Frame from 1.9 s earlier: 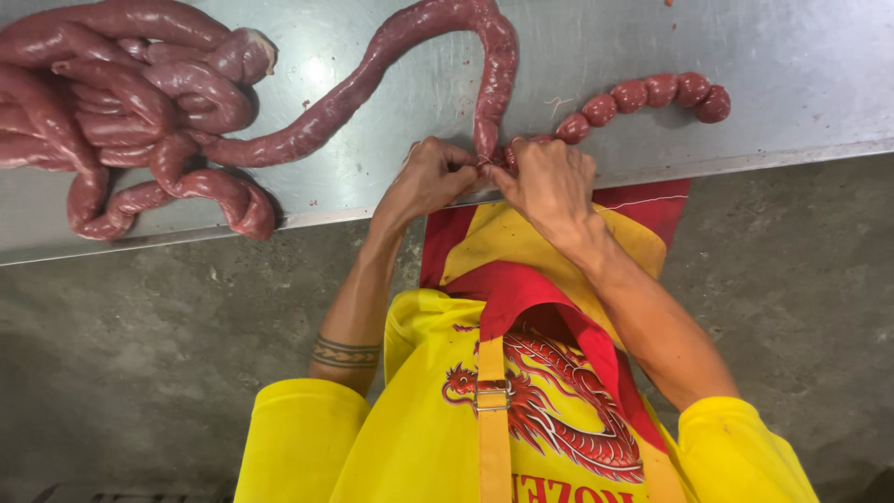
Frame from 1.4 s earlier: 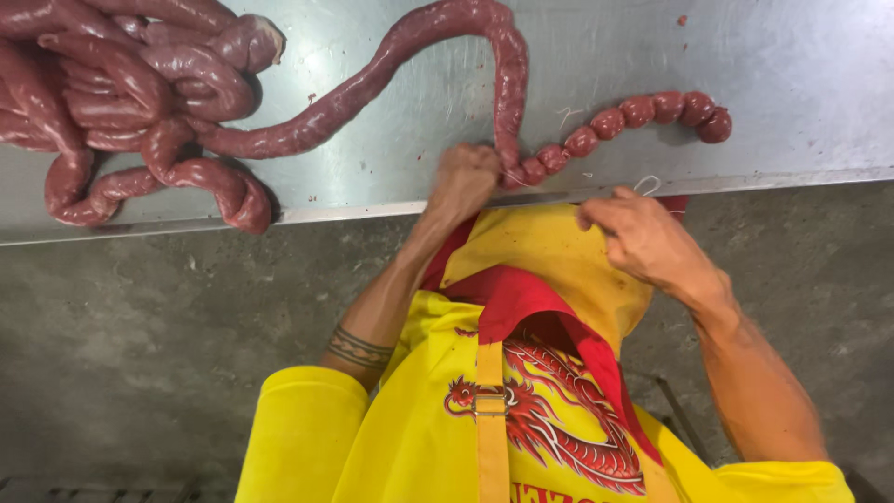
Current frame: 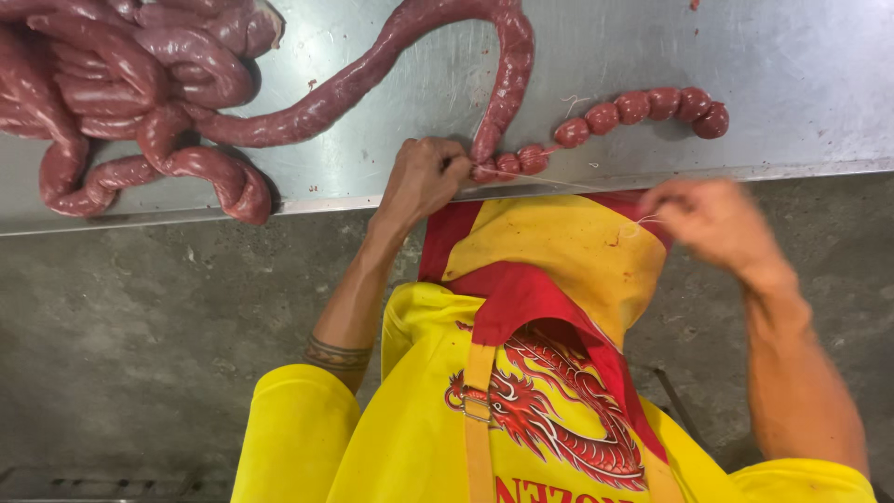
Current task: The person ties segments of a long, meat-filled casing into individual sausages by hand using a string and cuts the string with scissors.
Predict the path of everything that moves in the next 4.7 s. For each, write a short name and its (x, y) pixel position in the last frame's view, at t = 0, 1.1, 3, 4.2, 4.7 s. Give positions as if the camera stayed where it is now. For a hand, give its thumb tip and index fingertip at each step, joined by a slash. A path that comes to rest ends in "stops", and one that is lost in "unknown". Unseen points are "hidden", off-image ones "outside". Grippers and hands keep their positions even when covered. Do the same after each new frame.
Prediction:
long meat-filled casing: (349, 87) (391, 58) (374, 62) (455, 69) (471, 102)
chain of tied sausage links: (603, 117) (628, 121) stops
white string: (573, 186) (814, 174) (814, 174) (814, 174) hidden
left hand: (461, 161)/(463, 173) (457, 194)/(449, 186) (374, 95)/(328, 68) (398, 119)/(399, 104) (443, 151)/(435, 123)

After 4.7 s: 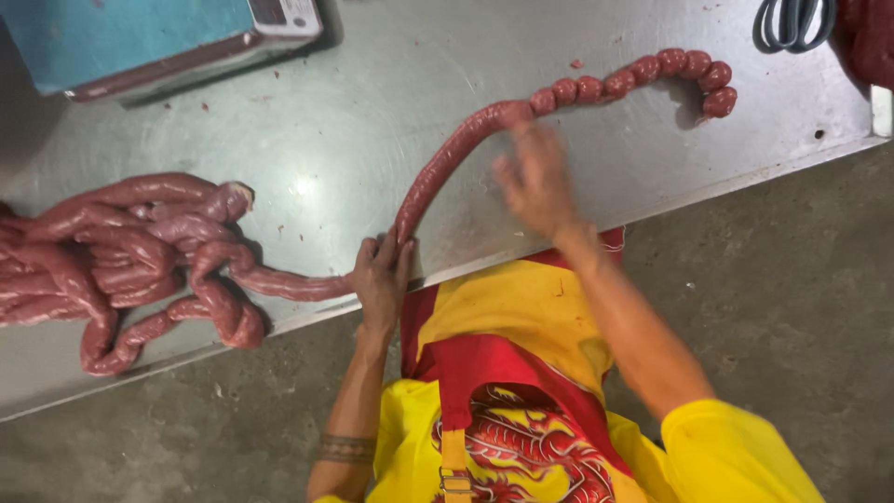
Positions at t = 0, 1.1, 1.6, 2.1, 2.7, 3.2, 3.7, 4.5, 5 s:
long meat-filled casing: (412, 210) (429, 196) (443, 198) (363, 287) (368, 285) (366, 281) (366, 279) (359, 292) (354, 274)
chain of tied sausage links: (643, 70) (685, 61) (703, 75) (678, 78) (658, 87) (683, 78) (644, 78) (622, 102) (604, 88)
white string: hidden (636, 191) (641, 253) (662, 162) (599, 271) (680, 188) (544, 225) (602, 166) (585, 275)
left hand: (408, 248)/(396, 229) (532, 129)/(561, 113) (535, 129)/(555, 120) (519, 142)/(516, 78) (512, 130)/(510, 110) (501, 162)/(516, 106) (483, 129)/(475, 109) (471, 169)/(458, 124) (458, 147)/(450, 126)
right hand: (484, 176)/(485, 131) (697, 235)/(725, 220) (749, 375)/(741, 370) (733, 161)/(776, 162) (720, 442)/(707, 433) (862, 227)/(864, 213) (592, 330)/(581, 309) (698, 140)/(735, 116) (734, 434)/(718, 419)

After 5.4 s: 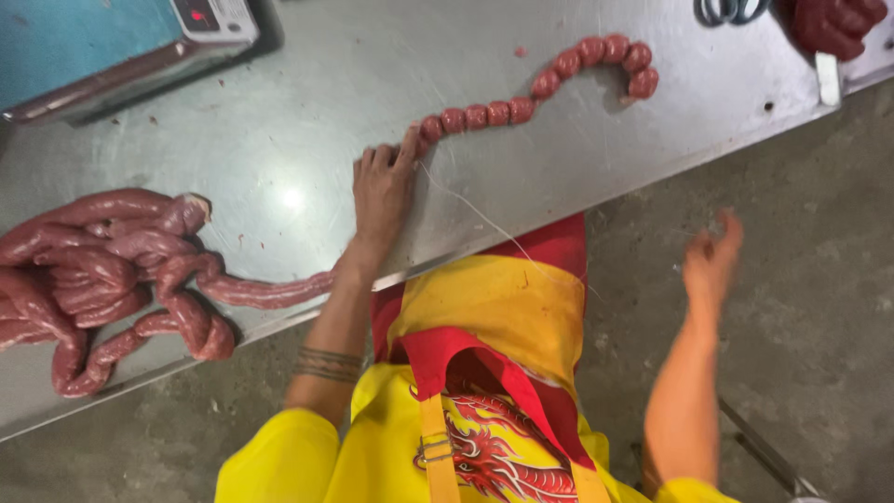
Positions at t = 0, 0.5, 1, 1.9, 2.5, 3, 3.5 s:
long meat-filled casing: (300, 291) (280, 293) (290, 294) (280, 281) (278, 287) (276, 287) (282, 283)
chain of tied sausage links: (542, 88) (536, 86) (528, 90) (514, 87) (508, 85) (506, 91) (512, 92)
white string: (489, 224) (510, 224) (567, 160) (526, 213) (447, 193) (492, 246) (470, 228)
dark-handled scissors: (729, 10) (729, 10) (729, 10) (729, 10) (729, 10) (729, 10) outside
left hand: (415, 170)/(424, 149) (391, 131)/(386, 135) (394, 161)/(389, 163) (383, 170)/(383, 166) (400, 171)/(374, 133) (393, 147)/(386, 123) (381, 179)/(364, 163)
right hand: (697, 237)/(719, 219) (656, 294)/(685, 280) (727, 137)/(739, 123) (811, 321)/(814, 301) (462, 320)/(445, 270) (712, 306)/(721, 286) outside

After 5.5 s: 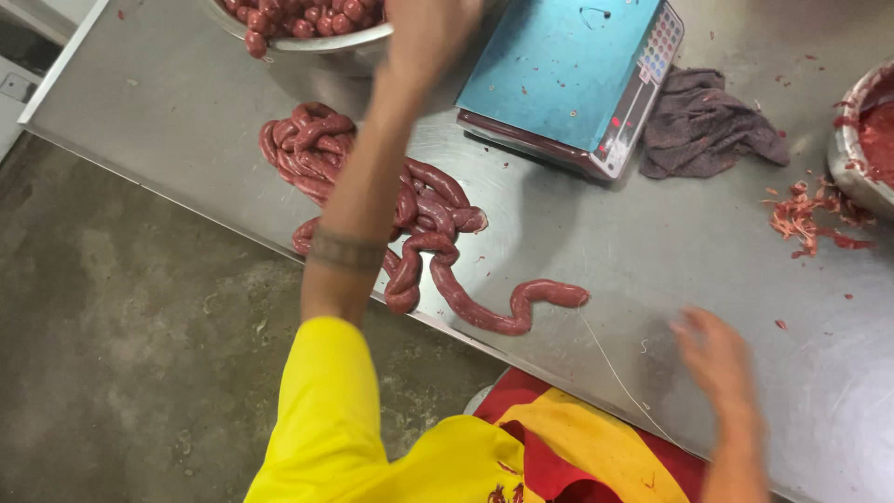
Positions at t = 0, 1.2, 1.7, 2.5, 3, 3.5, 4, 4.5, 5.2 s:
long meat-filled casing: (433, 249) (433, 249) (584, 250) (593, 260) (555, 258) (572, 241) (587, 303) (659, 311) (699, 310)
white string: (617, 377) (728, 401) (698, 420) (695, 366) (736, 437) (797, 437) (887, 437) (887, 437) outside
left hand: (474, 37)/outside (752, 463)/(763, 471) (711, 360)/(704, 366) (682, 398)/(705, 397) (696, 376)/(688, 376) (520, 231)/(525, 222) (530, 339)/(549, 291) (641, 318)/(645, 299) (852, 393)/(877, 383)
right hand: (677, 328)/(690, 311) (760, 496)/(750, 474) (717, 475)/(703, 456) (692, 411)/(678, 405) outside (754, 390)/(760, 381) (854, 381)/(888, 355) (787, 336)/(825, 317) outside

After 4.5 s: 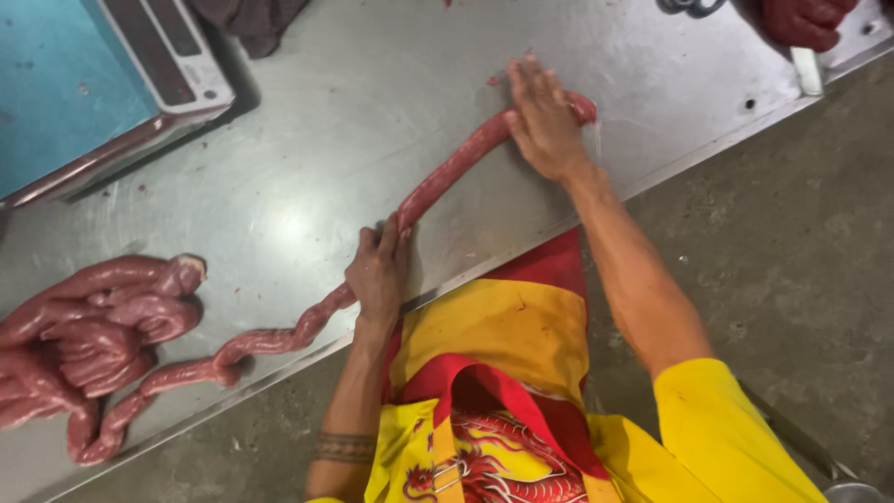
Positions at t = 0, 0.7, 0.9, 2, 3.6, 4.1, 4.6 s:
long meat-filled casing: (408, 212) (405, 210) (386, 216) (347, 261) (348, 274) (342, 272) (335, 294)
white string: (598, 142) (670, 113) (659, 210) (613, 245) (581, 151) (589, 244) (563, 172)
left hand: (408, 227)/(394, 211) (577, 116)/(584, 87) (572, 110)/(578, 76) (530, 109)/(569, 93) (492, 142)/(499, 86) (486, 130)/(489, 90) (483, 154)/(472, 95)
right hand: (507, 114)/(515, 64) (663, 181)/(711, 144) (757, 331)/(749, 322) (689, 387)/(673, 372) (617, 138)/(644, 92) (709, 380)/(695, 371) (598, 140)/(635, 99)

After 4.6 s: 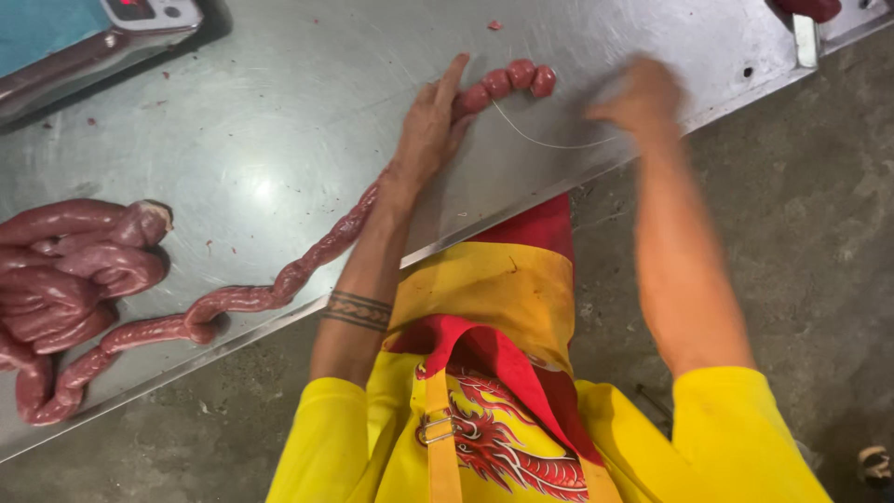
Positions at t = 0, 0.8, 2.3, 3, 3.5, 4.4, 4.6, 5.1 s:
long meat-filled casing: (307, 263) (305, 257) (288, 270) (292, 261) (303, 232) (301, 234) (305, 236) (302, 229)
white string: (552, 144) (559, 134) (530, 236) (511, 217) (596, 174) (557, 185) (579, 137) (583, 222)
left hand: (469, 121)/(461, 54) (459, 156)/(483, 99) (410, 144)/(404, 127) (426, 129)/(425, 124) (451, 125)/(447, 125) (447, 142)/(446, 134) (445, 146)/(448, 135) (471, 136)/(455, 101)
right hand: (587, 115)/(626, 73) (764, 208)/(777, 183) (634, 342)/(620, 330) (529, 80)/(558, 31) (798, 301)/(835, 273) (738, 286)/(741, 284) (700, 109)/(715, 79) (663, 330)/(666, 299)

